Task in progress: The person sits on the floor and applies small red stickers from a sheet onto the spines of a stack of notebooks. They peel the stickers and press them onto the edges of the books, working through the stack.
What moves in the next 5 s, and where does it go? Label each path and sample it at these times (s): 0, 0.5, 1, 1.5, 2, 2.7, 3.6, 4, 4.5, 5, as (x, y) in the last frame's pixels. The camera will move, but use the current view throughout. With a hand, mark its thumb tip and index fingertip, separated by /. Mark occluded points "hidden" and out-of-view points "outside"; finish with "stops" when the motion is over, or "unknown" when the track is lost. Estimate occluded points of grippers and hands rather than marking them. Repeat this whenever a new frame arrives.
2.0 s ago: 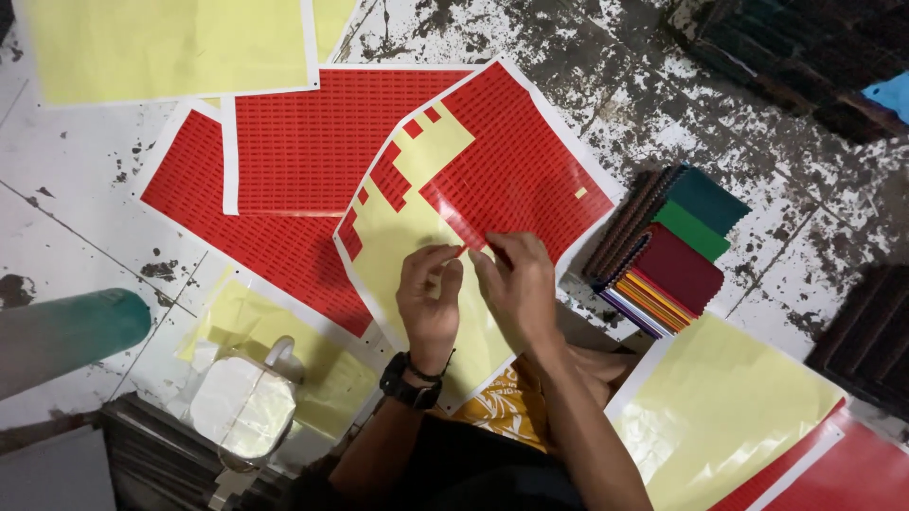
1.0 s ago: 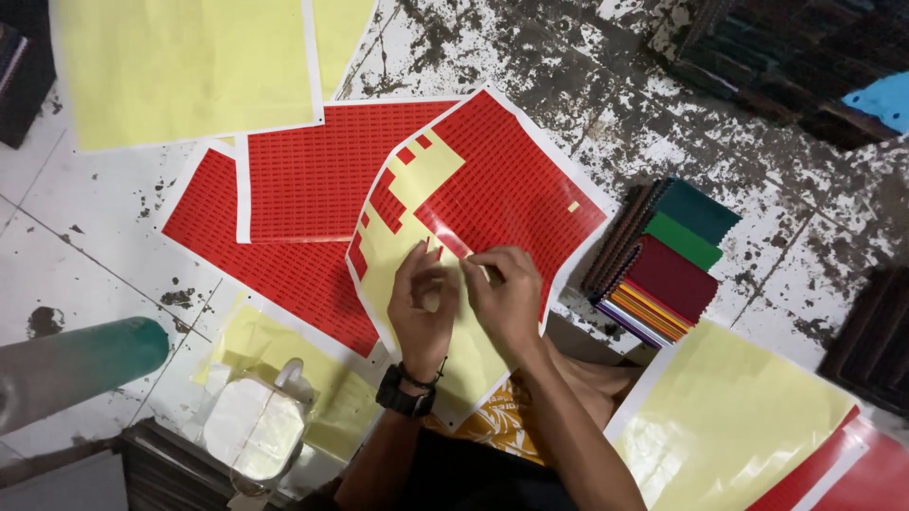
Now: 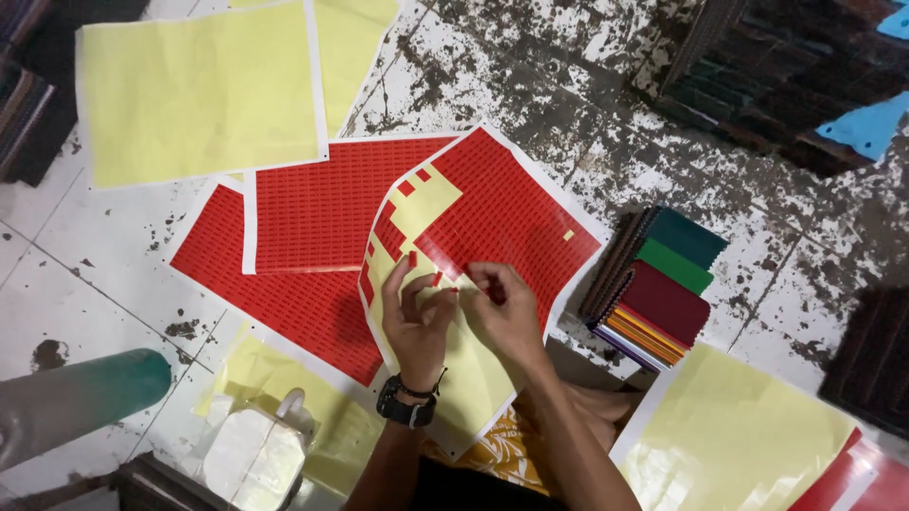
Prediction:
partly peeled red sticker sheet: (462, 281) (461, 279) (469, 278) (469, 261) stops
small red sticker: (412, 258) (385, 258) (385, 257) (403, 244) (629, 247) (720, 247) (676, 220) hidden hidden hidden
small red sticker: (436, 280) (414, 269) (411, 269) (428, 257) (622, 256) hidden hidden hidden (670, 227) (671, 219)
small red sticker: (463, 275) (434, 281) (426, 278) (442, 268) (616, 273) hidden hidden hidden hidden hidden
small red sticker: hidden hidden (446, 260) (418, 314) (587, 306) hidden hidden hidden hidden hidden
small red sticker: hidden hidden (410, 329) (486, 328) (571, 328) hidden hidden hidden hidden hidden
dark teal fabric swatch: (686, 237) (686, 237) (686, 237) (686, 237) (686, 237) (686, 237) (686, 237) (668, 232) (686, 248) (680, 249)
left hand: (447, 299)/(399, 262) (404, 284)/(375, 262) (375, 284)/(368, 262) (381, 271)/(384, 250) (600, 247)/(617, 244) (693, 244)/(695, 222) (640, 220)/(663, 224) (632, 228)/(673, 213) (641, 234)/(677, 205) (626, 220)/(655, 218)
right hand: (467, 293)/(471, 270) (444, 293)/(453, 286) (442, 270)/(458, 262) (421, 340)/(428, 330) (646, 280)/(651, 272) (725, 259)/(720, 256) (676, 230)/(671, 227) (676, 232)/(683, 230) (686, 240)/(683, 233) (678, 227)/(670, 229)

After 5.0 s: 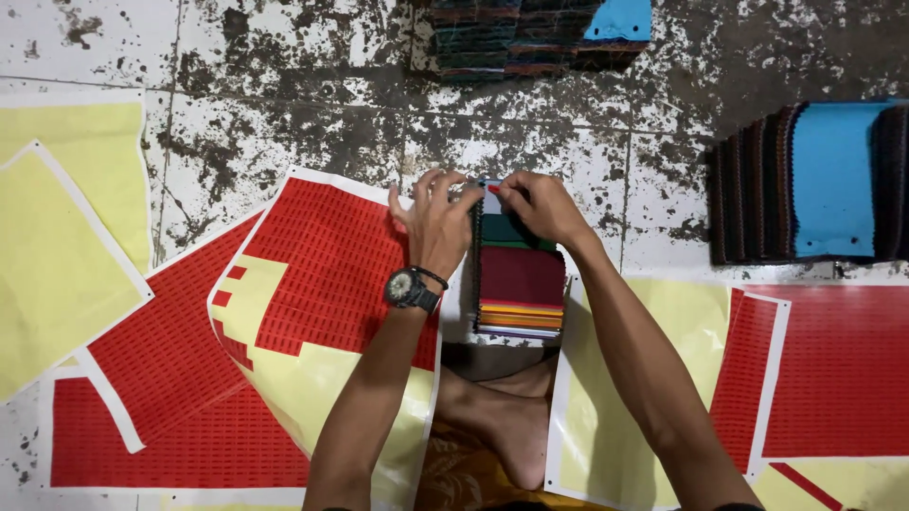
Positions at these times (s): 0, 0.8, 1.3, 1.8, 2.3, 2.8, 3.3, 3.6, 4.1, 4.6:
small red sticker: hidden hidden hidden hidden hidden (480, 205) (493, 202) (494, 203) (496, 187) (495, 191)
light blue-gray fabric swatch: (493, 202) (501, 198) (502, 222) (500, 217) (500, 217) hidden hidden hidden hidden hidden
gray fabric swatch: hidden hidden (497, 194) (497, 194) (500, 199) (504, 231) stops
left hand: (455, 211)/(478, 197) (446, 210)/(461, 168) (470, 213)/(488, 167) (460, 207)/(488, 195) (458, 212)/(474, 191) (467, 202)/(477, 172) (483, 206)/(495, 176) (485, 210)/(496, 177) (472, 214)/(493, 200) (470, 214)/(490, 194)
right hand: (503, 193)/(499, 197) (520, 194)/(525, 202) (508, 210)/(502, 211) (506, 205)/(505, 202) (518, 188)/(524, 197) (512, 225)/(505, 214) (506, 215)/(501, 213) (504, 212)/(500, 212) (505, 197)/(506, 199) (518, 195)/(521, 197)

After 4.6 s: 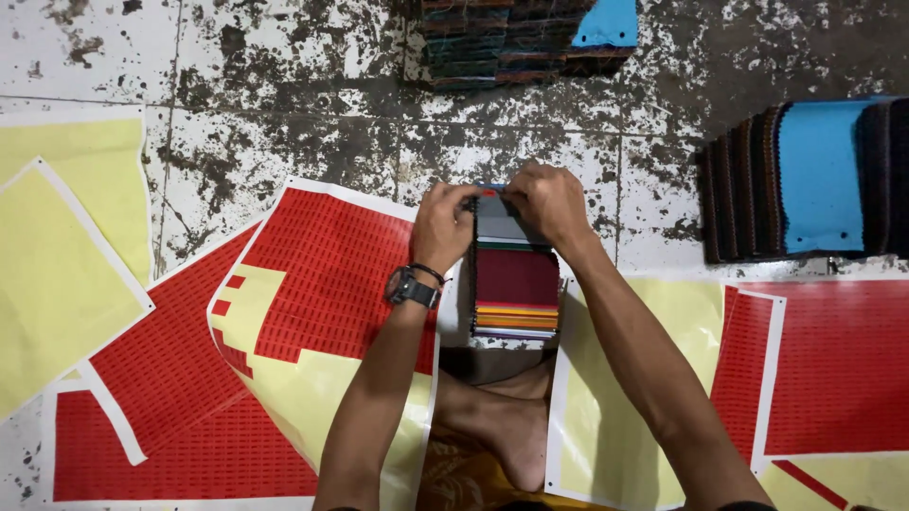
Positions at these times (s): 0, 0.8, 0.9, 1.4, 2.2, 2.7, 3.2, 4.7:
small red sticker: hidden (487, 213) (496, 200) (488, 191) hidden hidden hidden hidden
small red sticker: hidden (474, 225) (453, 220) (453, 227) (454, 238) (490, 222) (487, 192) hidden
blue-gray fabric swatch: (491, 203) (499, 229) (497, 226) (497, 226) hidden hidden hidden hidden
slate gray fabric swatch: hidden (494, 195) (494, 195) (494, 195) (495, 226) (502, 231) stops
charcoal fabric swatch: hidden hidden hidden hidden (500, 197) (500, 197) (500, 197) (498, 217)
left hand: (463, 215)/(482, 195) (472, 176)/(482, 172) (450, 175)/(467, 169) (461, 209)/(477, 197) (454, 197)/(467, 183) (491, 168)/(496, 161) (455, 201)/(467, 192) (480, 198)/(499, 188)
right hand: (510, 196)/(513, 197) (496, 216)/(494, 216) (505, 204)/(500, 206) (496, 195)/(492, 196) (516, 239)/(519, 237) (497, 224)/(493, 226) (501, 194)/(500, 198) (517, 228)/(515, 218)

